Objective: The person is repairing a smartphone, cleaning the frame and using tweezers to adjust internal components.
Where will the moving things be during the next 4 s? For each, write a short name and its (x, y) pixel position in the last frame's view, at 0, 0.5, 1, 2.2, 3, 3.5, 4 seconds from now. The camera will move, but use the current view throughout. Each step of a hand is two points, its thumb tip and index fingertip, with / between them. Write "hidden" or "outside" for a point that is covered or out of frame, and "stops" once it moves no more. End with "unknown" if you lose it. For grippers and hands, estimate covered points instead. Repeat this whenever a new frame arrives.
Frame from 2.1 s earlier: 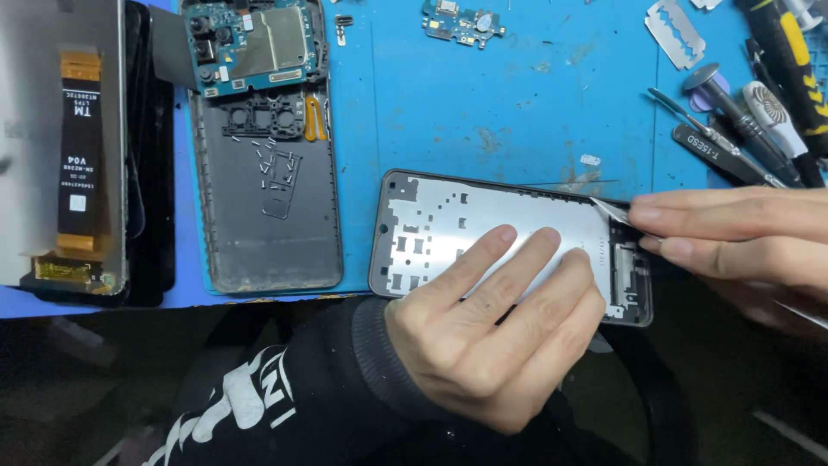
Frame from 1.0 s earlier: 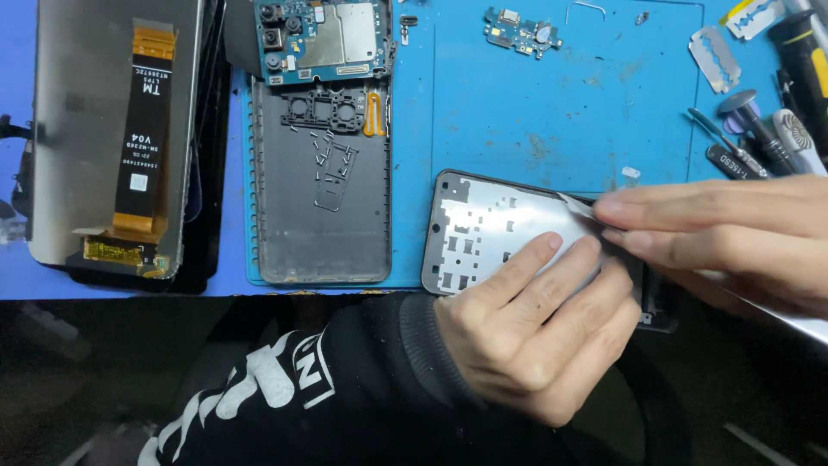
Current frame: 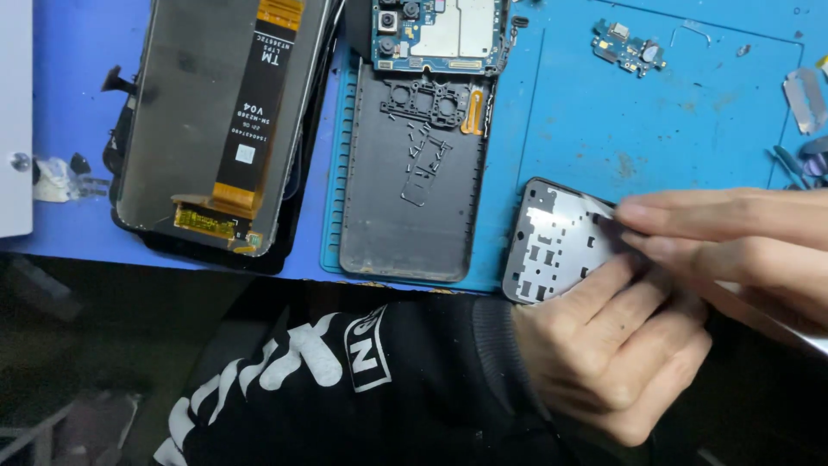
silver metal tweezers: (712, 287) (686, 279) (673, 267) (673, 277) (684, 279) (679, 282) (674, 275)
left hand: (674, 359)/(687, 307) (660, 364)/(664, 314) (664, 370)/(670, 315) (665, 371)/(682, 309) (660, 372)/(668, 320) (665, 366)/(681, 305) (666, 362)/(675, 306)
right hand: (659, 263)/(663, 242) (651, 268)/(635, 235) (611, 237)/(634, 243) (630, 267)/(618, 245) (641, 273)/(617, 255) (619, 267)/(611, 246) (611, 242)/(614, 228)

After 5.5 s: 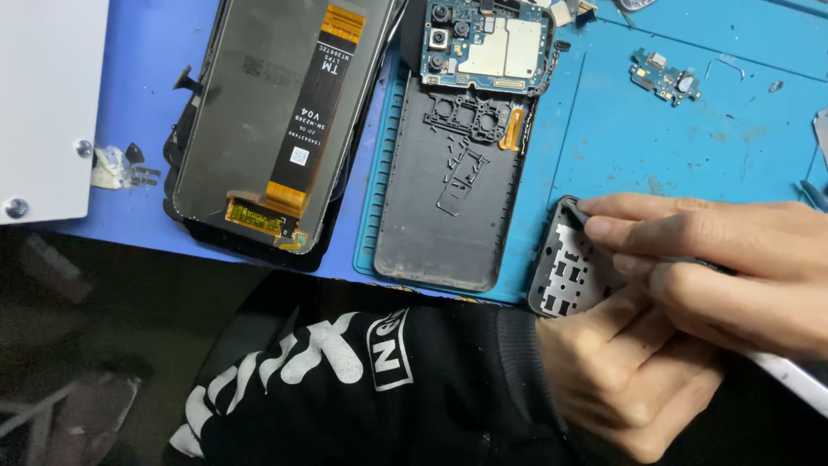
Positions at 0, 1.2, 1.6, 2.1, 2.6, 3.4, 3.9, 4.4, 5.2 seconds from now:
black phone frame with silver plate: (627, 296) (671, 391) (644, 370) (635, 371) (628, 368) (623, 369) (624, 370) (632, 374) (637, 354)
silver metal tweezers: (699, 308) outside (760, 390) (744, 397) (732, 391) (753, 373) (762, 368) (774, 374) (802, 380)
left hand: (683, 380)/(693, 338) (623, 426)/(642, 465) (604, 431)/(652, 465) (602, 381)/(623, 397) (593, 385)/(613, 397) (603, 385)/(603, 401) (601, 385)/(600, 404) (589, 405)/(608, 425) (634, 369)/(686, 343)
right hand: (650, 292)/(653, 276) (805, 294)/(806, 316) (704, 296)/(734, 309) (694, 309)/(717, 301) (693, 312)/(703, 300) (697, 315)/(701, 297) (716, 320)/(707, 301) (712, 320)/(704, 297) (744, 321)/(742, 293)

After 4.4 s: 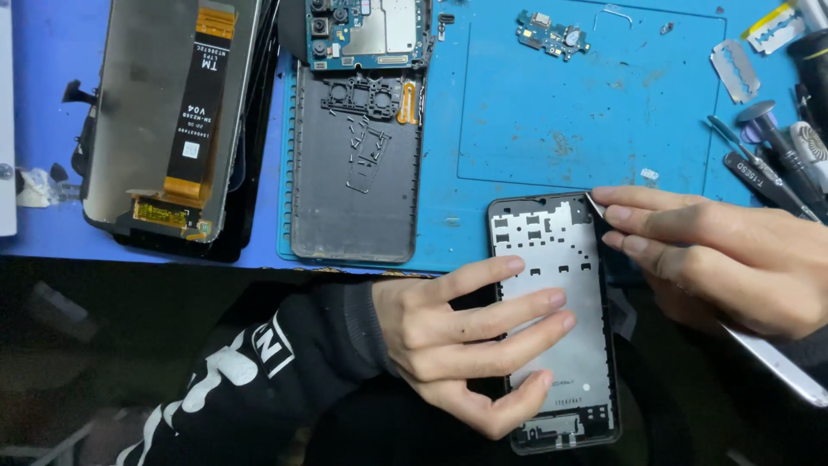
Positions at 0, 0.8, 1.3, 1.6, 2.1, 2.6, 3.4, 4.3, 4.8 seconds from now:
black phone frame with silver plate: (554, 321) (555, 302) (551, 301) (550, 301) (550, 301) (553, 303) (566, 311) stops
silver metal tweezers: (701, 304) (729, 306) (721, 302) (725, 308) (710, 304) (708, 304) (730, 298) (706, 292) (712, 294)
left hand: (521, 357)/(533, 371) (556, 317)/(596, 283) (553, 310)/(585, 285) (558, 309)/(587, 286) (555, 317)/(582, 290) (557, 311)/(584, 287) (571, 310)/(599, 289) (571, 314)/(595, 292) (567, 313)/(591, 290)
right hand: (644, 264)/(628, 242) (673, 259)/(664, 232) (679, 268)/(649, 235) (668, 265)/(640, 238) (665, 267)/(640, 234) (662, 271)/(635, 240) (673, 268)/(647, 233) (658, 262)/(639, 235) (654, 265)/(640, 236)

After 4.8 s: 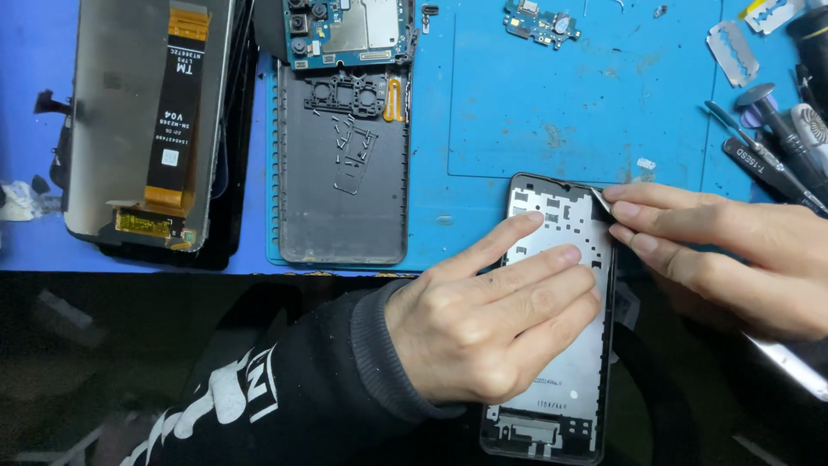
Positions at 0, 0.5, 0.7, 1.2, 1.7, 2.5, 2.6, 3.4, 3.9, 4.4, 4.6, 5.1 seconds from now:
black phone frame with silver plate: (552, 317) (550, 313) (550, 315) (545, 311) (546, 315) (546, 315) (547, 314) (549, 314) (547, 310) (554, 296) stops
silver metal tweezers: (709, 295) (720, 295) (698, 288) (717, 300) (700, 297) (694, 294) (694, 294) (686, 289) (675, 291) (724, 280) (746, 233) (693, 286)
left hand: (559, 319)/(583, 296) (559, 312)/(581, 292) (562, 314)/(585, 292) (558, 312)/(581, 290) (557, 317)/(576, 298) (553, 319)/(578, 298) (555, 314)/(579, 296) (553, 319)/(575, 301) (560, 317)/(583, 296) (551, 317)/(575, 285) (547, 307)/(587, 281) (550, 297)/(588, 278)
right hand: (650, 266)/(635, 237) (667, 264)/(644, 231) (665, 254)/(637, 223) (675, 266)/(641, 239) (654, 266)/(629, 236) (646, 267)/(617, 236) (642, 262)/(621, 233) (644, 256)/(613, 219) (640, 274)/(616, 239) (670, 291)/(660, 267) (768, 240)/(746, 221) (709, 298)/(672, 253)

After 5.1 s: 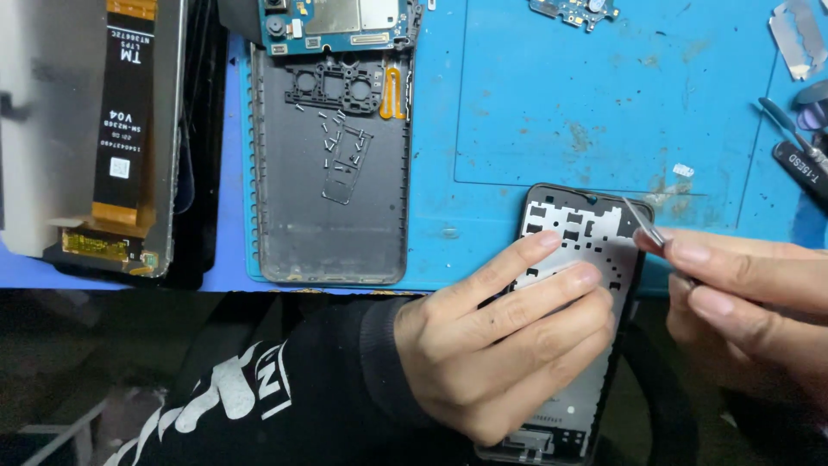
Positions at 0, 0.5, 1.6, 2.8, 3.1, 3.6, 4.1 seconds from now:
black phone frame with silver plate: (564, 324) (554, 332) (551, 343) (551, 346) stops
silver metal tweezers: (705, 291) (676, 309) (694, 308) (681, 298) (675, 316) (689, 308) (666, 322)
left hand: (555, 328)/(600, 311) (548, 358)/(595, 322) (558, 361)/(585, 331) (558, 359)/(583, 334) (560, 357)/(583, 335) (561, 359)/(587, 339) (558, 360)/(588, 332)
right hand: (721, 305)/(685, 255) (666, 297)/(630, 240) (666, 294)/(622, 248) (646, 285)/(604, 247) (647, 300)/(609, 270) (648, 274)/(622, 244) (629, 295)/(594, 249)

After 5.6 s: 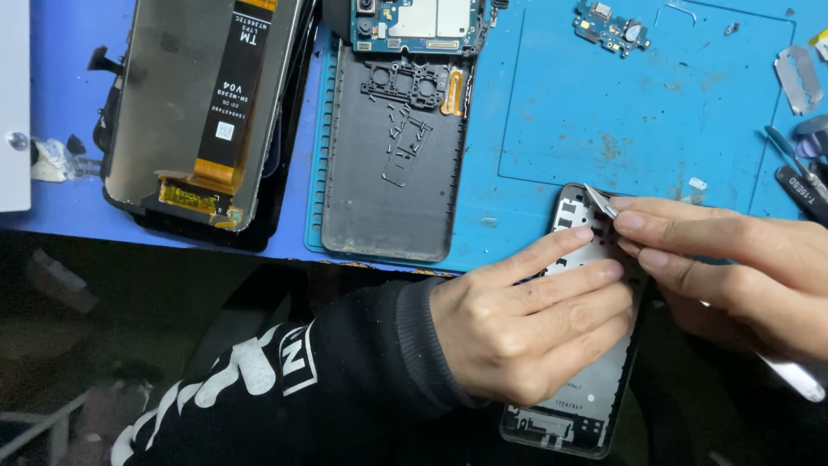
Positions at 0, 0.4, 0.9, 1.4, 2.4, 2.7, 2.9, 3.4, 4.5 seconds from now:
silver metal tweezers: (700, 291) (762, 265) (767, 240) (750, 233) (739, 217) (719, 249) (725, 250) (702, 281) (686, 296)
right hand: (659, 286)/(652, 249) (661, 269)/(674, 249) (680, 196)/(683, 219) (668, 185)/(668, 204) (647, 194)/(690, 201) (638, 200)/(663, 222) (640, 204)/(682, 222) (642, 242)/(627, 231) (646, 301)/(629, 260)

